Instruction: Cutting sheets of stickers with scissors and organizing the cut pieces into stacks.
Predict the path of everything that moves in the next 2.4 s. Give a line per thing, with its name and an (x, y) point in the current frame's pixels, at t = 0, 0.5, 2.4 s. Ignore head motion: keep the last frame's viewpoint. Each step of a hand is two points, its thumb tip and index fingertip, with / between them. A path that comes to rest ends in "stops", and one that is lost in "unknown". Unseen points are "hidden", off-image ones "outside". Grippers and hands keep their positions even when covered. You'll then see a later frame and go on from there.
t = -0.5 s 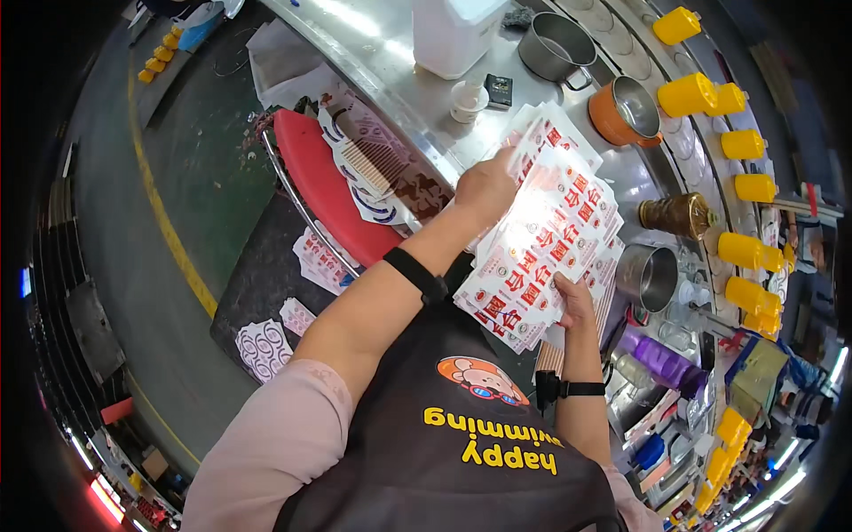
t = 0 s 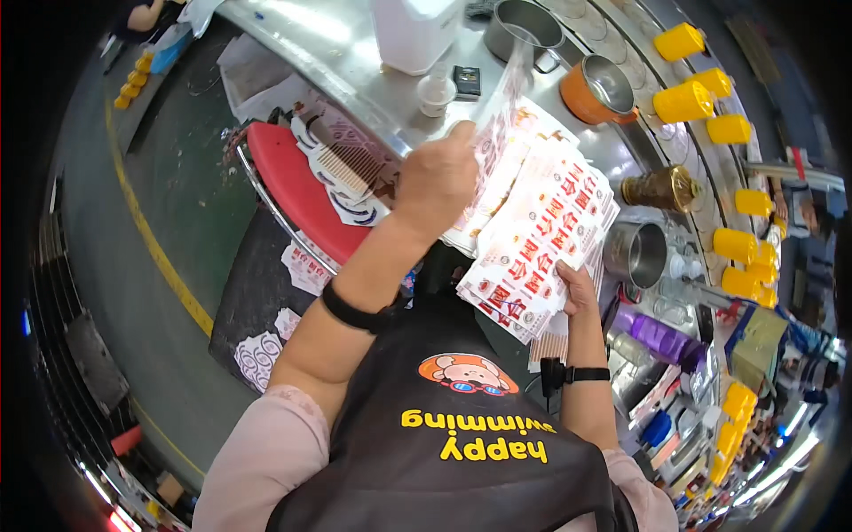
stack of red-printed sticker sheets: (538, 243) (518, 310) (541, 255)
single red-printed sticker sheet: (497, 126) (546, 229) hidden
left hand: (470, 153)/(471, 140) (487, 244)/(488, 227) (493, 296)/(494, 257)
right hand: (558, 265)/(556, 244) (567, 256)/(557, 242) (568, 245)/(553, 229)

